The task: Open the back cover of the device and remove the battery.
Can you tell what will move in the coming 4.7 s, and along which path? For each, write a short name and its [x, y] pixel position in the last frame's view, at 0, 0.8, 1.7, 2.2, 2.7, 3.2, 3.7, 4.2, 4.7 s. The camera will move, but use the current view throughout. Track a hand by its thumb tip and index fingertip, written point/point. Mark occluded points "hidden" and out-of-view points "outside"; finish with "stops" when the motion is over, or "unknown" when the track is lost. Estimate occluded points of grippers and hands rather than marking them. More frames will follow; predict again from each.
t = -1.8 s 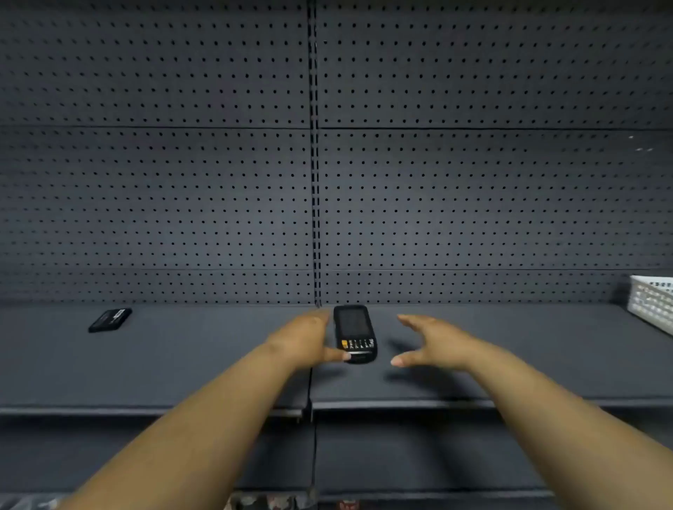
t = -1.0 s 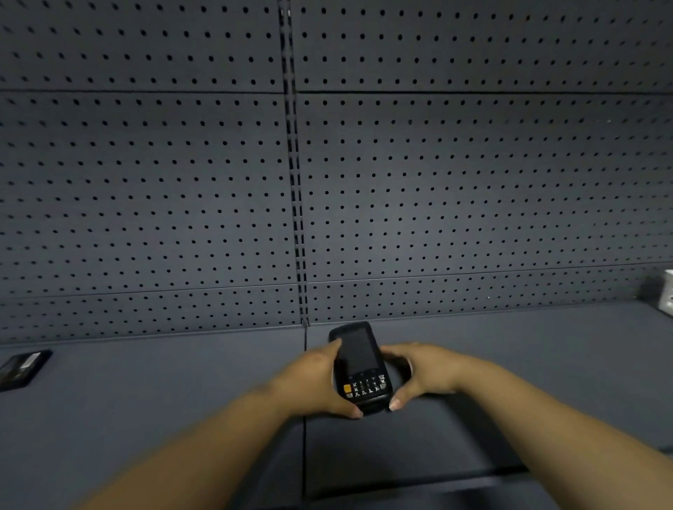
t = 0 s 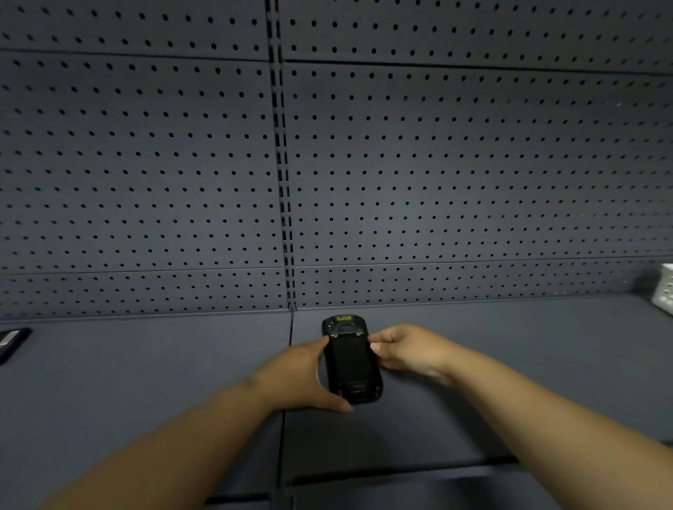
black back cover: [352, 363] [353, 364] [352, 363] [352, 363] [353, 361] [354, 355] [421, 354] [420, 361] hidden
left hand: [351, 407]/[344, 339] [349, 405]/[341, 338] [328, 331]/[326, 329] [323, 328]/[317, 331] [340, 377]/[331, 317] [343, 403]/[336, 318] [342, 395]/[333, 316] stops
right hand: [372, 348]/[361, 349] [368, 326]/[374, 329] [362, 391]/[360, 336] [362, 394]/[359, 341] [346, 353]/[345, 325] [344, 332]/[347, 324] [416, 332]/[411, 332] [385, 332]/[390, 324] [355, 374]/[354, 341]

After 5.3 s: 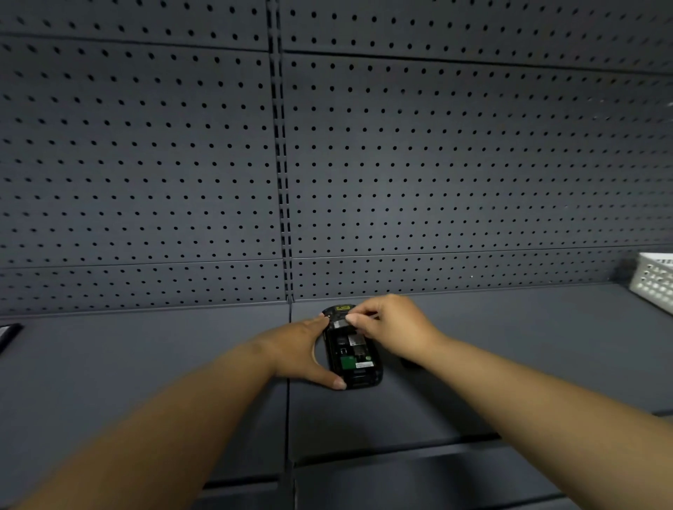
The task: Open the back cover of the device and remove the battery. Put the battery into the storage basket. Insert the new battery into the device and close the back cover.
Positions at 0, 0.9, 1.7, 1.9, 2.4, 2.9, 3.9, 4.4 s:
black handheld scanner: [352, 348] [342, 337] stops
black labeled battery: [357, 319] [442, 281] [637, 291] [665, 287] outside outside hidden hidden
left hand: [344, 385]/[336, 312] [395, 294]/[379, 276] [583, 319]/[544, 302] [596, 315]/[556, 297] [672, 306]/[627, 289] outside/[660, 303] [667, 329]/[621, 307] [514, 329]/[480, 294]
right hand: [344, 315]/[345, 314] [434, 273]/[449, 274] [638, 286]/[639, 284] [669, 280]/[667, 274] outside outside outside [535, 337]/[506, 275]

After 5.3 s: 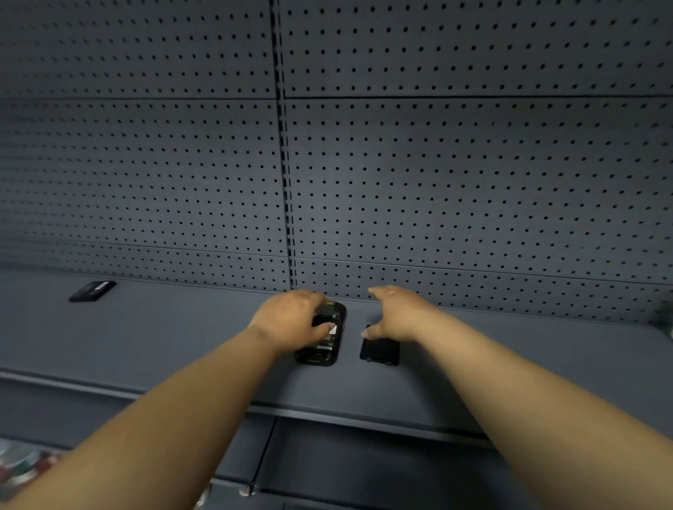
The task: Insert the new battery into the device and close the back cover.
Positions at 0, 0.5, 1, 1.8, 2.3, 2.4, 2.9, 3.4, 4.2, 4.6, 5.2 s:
black labeled battery: [93, 290] [93, 290] [93, 290] [93, 290] [93, 290] [92, 291] [98, 291] [102, 291] [113, 290] stops
left hand: [334, 321]/[326, 295] [258, 311]/[255, 287] [154, 295]/[164, 275] [76, 305]/[87, 285] [24, 288]/[41, 270] [18, 287]/[36, 270] [9, 291]/[29, 275] [22, 288]/[43, 272] stops
right hand: [361, 334]/[368, 283] [289, 318]/[299, 271] [179, 299]/[208, 262] [108, 310]/[142, 272] [57, 297]/[99, 275] [56, 298]/[97, 284] [53, 296]/[91, 294] [57, 296]/[93, 296] [72, 290]/[97, 285] [69, 289]/[89, 285] [68, 288]/[92, 291]

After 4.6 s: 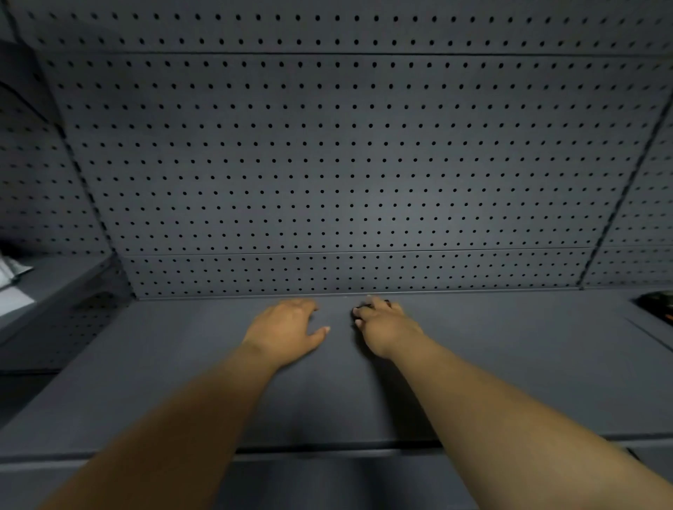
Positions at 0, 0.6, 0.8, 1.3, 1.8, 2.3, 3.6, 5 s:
black labeled battery: [370, 311] [372, 309] [372, 313] [401, 297] [561, 285] outside outside outside
left hand: [329, 325]/[317, 302] [328, 321]/[316, 300] [330, 321]/[318, 300] [363, 313]/[351, 292] [529, 301]/[503, 286] outside outside outside
right hand: [359, 317]/[355, 307] [357, 316]/[364, 315] [363, 320]/[373, 304] [401, 306]/[412, 301] [569, 295]/[575, 286] outside outside outside

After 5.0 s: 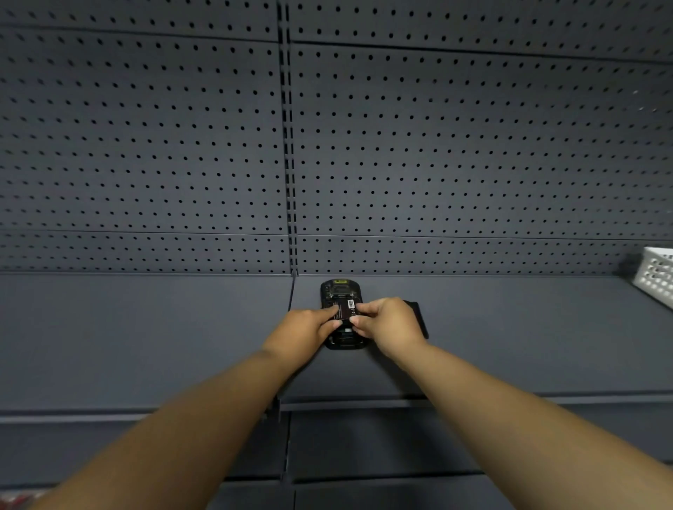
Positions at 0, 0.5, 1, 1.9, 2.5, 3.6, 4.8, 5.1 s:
black back cover: [417, 318] [417, 318] [417, 318] [417, 318] [404, 320] [356, 297] [346, 320] [345, 320]
left hand: [337, 319]/[337, 303] [340, 323]/[337, 307] [335, 313]/[333, 299] [336, 325]/[339, 324] [337, 321]/[336, 320] [345, 350]/[329, 276] [345, 345]/[347, 301] [345, 345]/[347, 303]
right hand: [353, 322]/[358, 307] [355, 320]/[360, 307] [351, 301]/[356, 299] [346, 321]/[359, 336] [382, 306]/[397, 290] [349, 288]/[350, 271] [346, 306]/[352, 283] [346, 302]/[351, 284]

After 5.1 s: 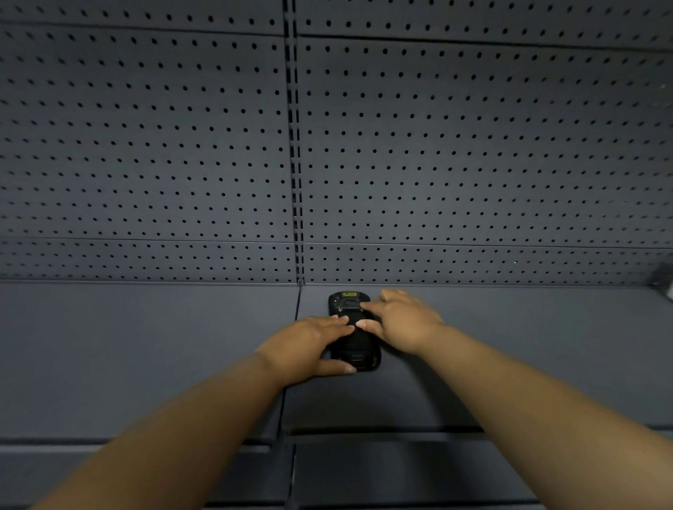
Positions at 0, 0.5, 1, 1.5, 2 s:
left hand: [355, 366]/[357, 319] [355, 369]/[356, 319] [350, 372]/[346, 301] [349, 372]/[341, 306] [355, 339]/[336, 297]
right hand: [357, 317]/[361, 297] [359, 319]/[372, 312] [361, 320]/[364, 301] [361, 321]/[365, 303] [387, 265]/[391, 256]

